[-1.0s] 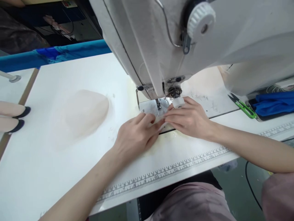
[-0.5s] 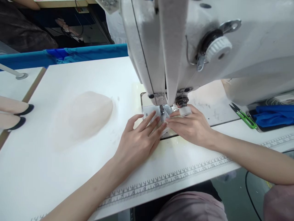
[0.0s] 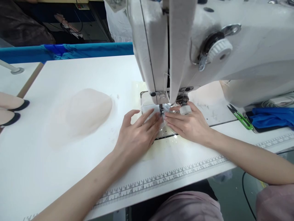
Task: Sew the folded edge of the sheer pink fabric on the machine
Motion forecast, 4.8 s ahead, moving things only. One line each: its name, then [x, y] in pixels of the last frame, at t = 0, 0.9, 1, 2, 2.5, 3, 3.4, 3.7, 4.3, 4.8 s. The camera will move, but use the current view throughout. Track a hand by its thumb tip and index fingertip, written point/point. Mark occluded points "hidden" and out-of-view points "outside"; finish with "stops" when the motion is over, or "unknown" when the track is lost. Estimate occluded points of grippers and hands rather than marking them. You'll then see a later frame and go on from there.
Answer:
sheer pink fabric piece: [164, 128] [164, 125] [163, 126] [157, 127] [160, 125] [164, 123] [164, 122] stops
left hand: [158, 126]/[166, 119] [159, 126]/[165, 119] [159, 126]/[165, 119] [156, 128]/[153, 117] [154, 126]/[161, 124] [154, 126]/[165, 119] [153, 128]/[165, 119] [154, 128]/[164, 119] [155, 127]/[164, 116] [156, 128]/[163, 119]
right hand: [169, 121]/[167, 119] [169, 121]/[166, 117] [169, 120]/[167, 117] [173, 122]/[161, 123] [170, 129]/[163, 129] [170, 120]/[171, 116] [169, 121]/[168, 115] [168, 121]/[168, 115] [176, 120]/[166, 120] [178, 122]/[168, 124]

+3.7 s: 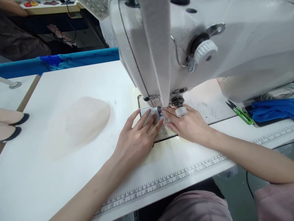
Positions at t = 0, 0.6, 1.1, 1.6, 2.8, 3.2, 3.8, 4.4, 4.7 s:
sheer pink fabric piece: [164, 125] [163, 124] [162, 123] [161, 121] [162, 119] [166, 138] [160, 143] [170, 146] [158, 159]
left hand: [153, 130]/[163, 120] [154, 130]/[162, 118] [155, 131]/[162, 121] [154, 128]/[162, 118] [154, 124]/[158, 113] [161, 139]/[162, 138] [152, 136]/[151, 137] [161, 140]/[160, 115] [160, 155]/[152, 153]
right hand: [166, 122]/[166, 117] [174, 121]/[164, 122] [176, 123]/[167, 126] [175, 120]/[166, 123] [173, 119]/[167, 117] [170, 140]/[164, 133] [169, 139]/[168, 138] [171, 136]/[163, 132] [176, 148]/[165, 149]

